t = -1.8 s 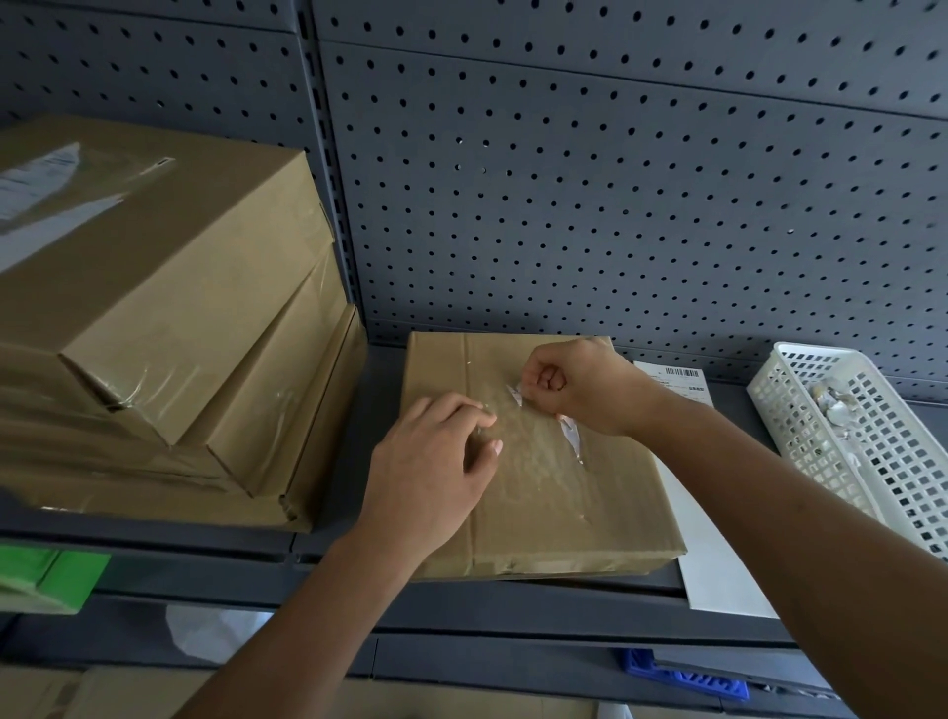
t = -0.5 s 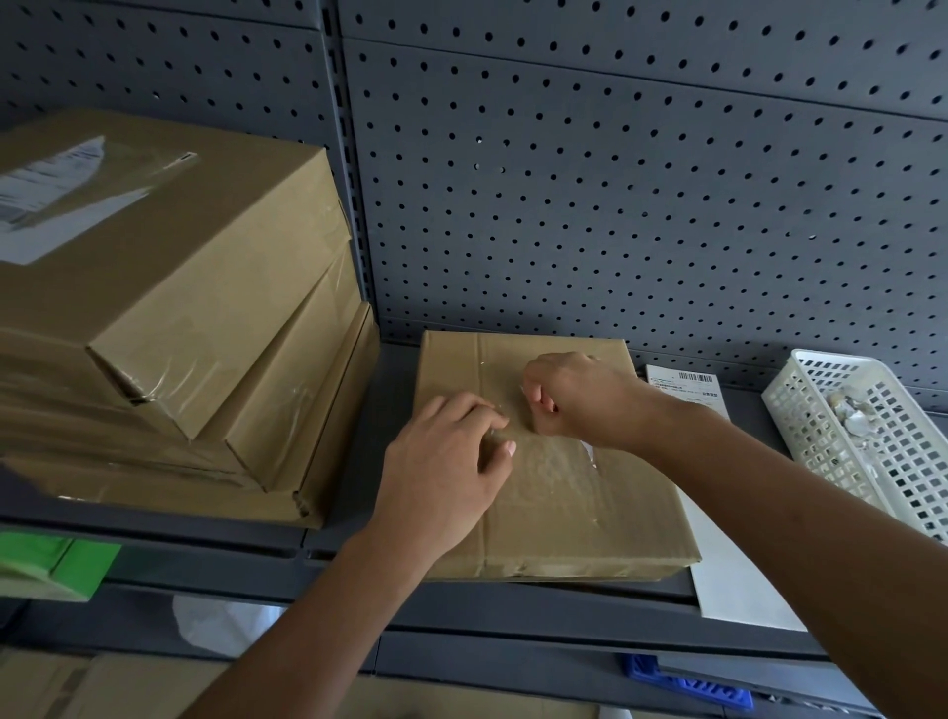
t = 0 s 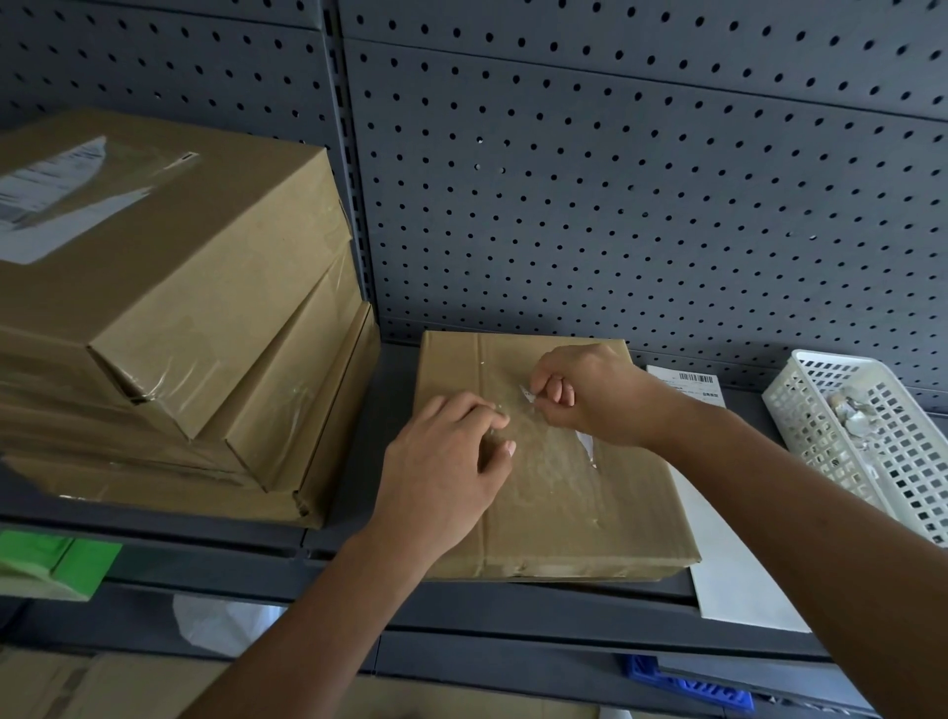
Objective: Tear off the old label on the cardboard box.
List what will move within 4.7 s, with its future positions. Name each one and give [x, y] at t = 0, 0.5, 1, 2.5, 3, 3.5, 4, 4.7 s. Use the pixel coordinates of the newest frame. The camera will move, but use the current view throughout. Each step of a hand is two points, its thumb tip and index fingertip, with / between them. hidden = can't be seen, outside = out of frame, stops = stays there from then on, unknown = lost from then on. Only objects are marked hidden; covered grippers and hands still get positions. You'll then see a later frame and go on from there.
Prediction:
small torn label scrap: [529, 394] [529, 390] [566, 331] [860, 437] hidden hidden hidden hidden
left hand: [515, 439]/[509, 419] [515, 439]/[509, 420] [513, 440]/[506, 421] [595, 433]/[612, 425] [559, 451]/[564, 427] [545, 450]/[549, 430] stops
right hand: [543, 402]/[540, 397] [548, 381]/[550, 387] [586, 332]/[585, 339] [909, 445]/[859, 428] [710, 415]/[707, 417] [602, 456]/[603, 454] [598, 438]/[601, 437] [600, 452]/[599, 450]

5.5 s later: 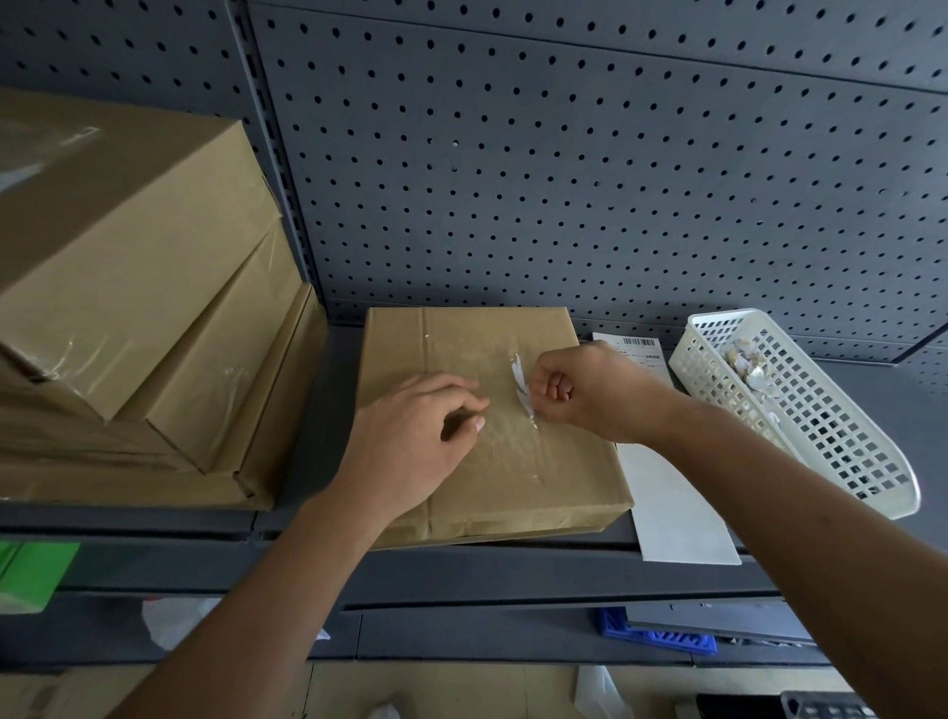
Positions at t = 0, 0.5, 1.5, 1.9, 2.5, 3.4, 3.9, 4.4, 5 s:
narrow torn label strip: [521, 385] [521, 385] [521, 385] [521, 385] [521, 385] [520, 377] [518, 372] [518, 369] [518, 350]
right hand: [540, 404]/[541, 403] [528, 411]/[527, 410] [532, 420]/[541, 419] [540, 397]/[540, 397] [535, 407]/[535, 406] [536, 389]/[540, 390] [549, 341]/[546, 346] [530, 381]/[529, 387] [533, 328]/[532, 336]

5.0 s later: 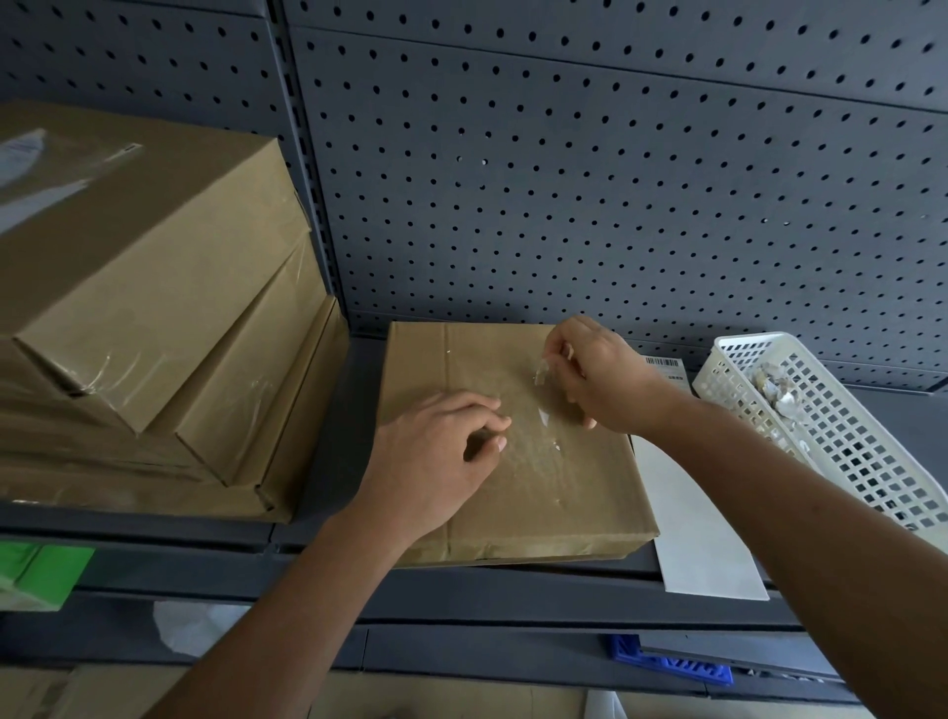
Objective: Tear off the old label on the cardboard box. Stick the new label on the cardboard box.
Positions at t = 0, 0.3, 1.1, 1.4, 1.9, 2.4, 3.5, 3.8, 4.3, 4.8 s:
narrow torn label strip: [542, 371] [590, 311] [767, 382] [772, 395] hidden hidden hidden hidden hidden hidden
new white shipping label: [665, 372] [665, 372] [665, 372] [665, 372] [665, 372] [665, 372] [668, 403] [665, 411] [743, 387] [732, 443]
long white label backing strip: [690, 497] [690, 497] [690, 497] [690, 497] [690, 497] [690, 497] [690, 497] [690, 497] [752, 498] [752, 560]
left hand: [502, 435]/[510, 421] [497, 434]/[505, 423] [548, 436]/[567, 428] [533, 438]/[548, 430] [533, 443]/[551, 435] [711, 539]/[731, 537] [729, 511]/[745, 513] [714, 491]/[732, 490] [741, 411]/[720, 427] [709, 367]/[722, 376]
right hand: [557, 349]/[556, 357] [611, 307]/[602, 313] [790, 400]/[778, 415] [795, 416]/[774, 428] [854, 402]/[836, 415] [727, 503]/[710, 468] [677, 452]/[677, 440] [666, 470]/[671, 442] [780, 424]/[774, 417] [775, 492]/[754, 473]

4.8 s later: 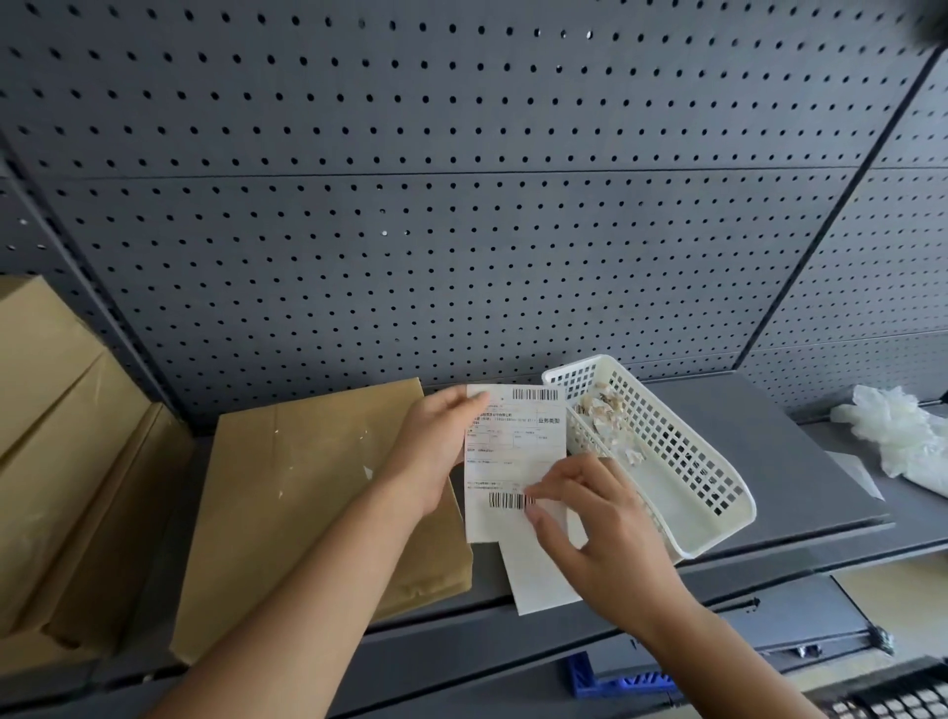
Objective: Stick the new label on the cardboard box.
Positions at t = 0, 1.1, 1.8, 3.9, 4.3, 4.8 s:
new white shipping label: [515, 461] [515, 487] [509, 482] [455, 412] [353, 446] [286, 479]
long white label backing strip: [536, 563] [536, 554] [537, 546] [289, 492] stops
left hand: [489, 399]/[503, 404] [502, 410]/[502, 426] [502, 406]/[502, 430] [431, 337]/[447, 373] [339, 412]/[353, 417] [244, 453]/[261, 451]
right hand: [539, 497]/[532, 484] [515, 420]/[505, 409] [521, 432]/[507, 415] [499, 319]/[488, 315] [363, 342]/[344, 326] [344, 435]/[339, 443]

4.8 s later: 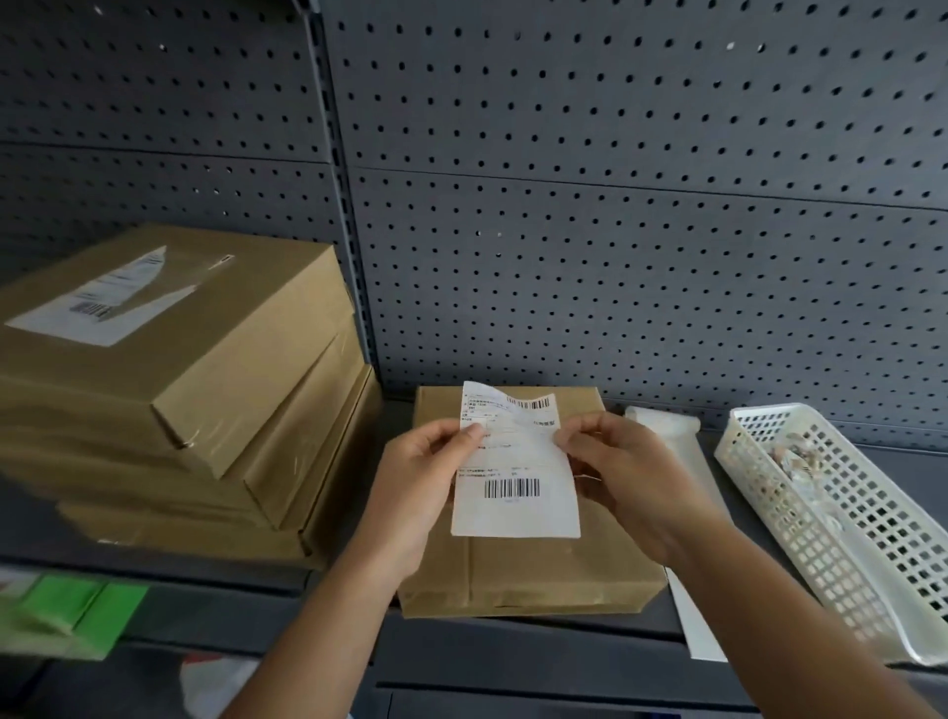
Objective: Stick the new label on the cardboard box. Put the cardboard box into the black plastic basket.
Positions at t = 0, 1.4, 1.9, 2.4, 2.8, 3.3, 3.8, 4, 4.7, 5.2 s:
flat brown cardboard box: [524, 498] [524, 498] [524, 498] [524, 498] [524, 498] [524, 498] [516, 504] [521, 501] outside outside
new white shipping label: [514, 463] [511, 475] [518, 474] [518, 474] [518, 474] [518, 474] [518, 474] [529, 472] outside outside
left hand: [479, 429]/[488, 431] [509, 458]/[504, 409] [490, 450]/[476, 400] [516, 502]/[516, 445] [518, 528]/[510, 460] [490, 575]/[480, 486] [444, 505]/[429, 482] [443, 491]/[443, 475] outside outside
right hand: [563, 433]/[557, 440] [521, 455]/[514, 418] [540, 455]/[547, 412] [538, 506]/[530, 458] [541, 528]/[536, 470] [567, 581]/[561, 513] [598, 513]/[620, 479] [608, 515]/[615, 485] outside unknown

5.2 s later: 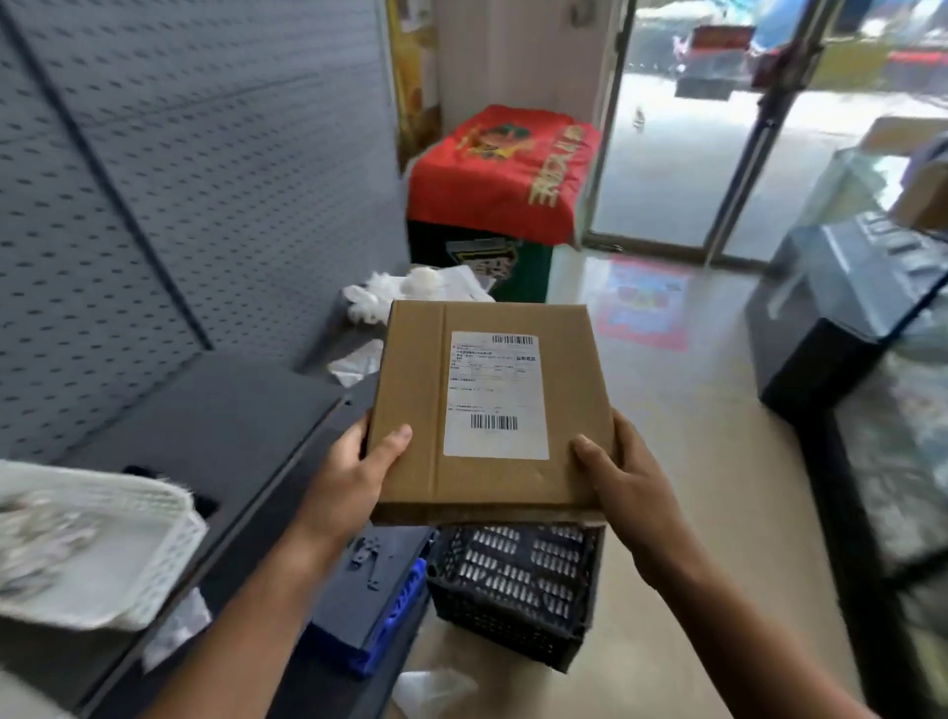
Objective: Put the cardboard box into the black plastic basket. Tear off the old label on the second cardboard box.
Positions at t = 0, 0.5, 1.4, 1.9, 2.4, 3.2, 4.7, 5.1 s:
flat brown cardboard box: [492, 411] [569, 427] [552, 493] [550, 509] [547, 512] [558, 456] hidden hidden
new white shipping label: [495, 394] [571, 417] [550, 492] [550, 507] [546, 512] [558, 455] hidden hidden
left hand: [413, 422]/[418, 416] [517, 427]/[514, 425] [512, 496]/[504, 485] [514, 511]/[506, 495] [513, 515]/[502, 498] [498, 375]/[496, 367] unknown
right hand: [581, 434]/[592, 402] [613, 444]/[637, 436] [580, 523]/[588, 515] [577, 537]/[591, 529] [570, 532]/[581, 529] [579, 396]/[578, 394] unknown

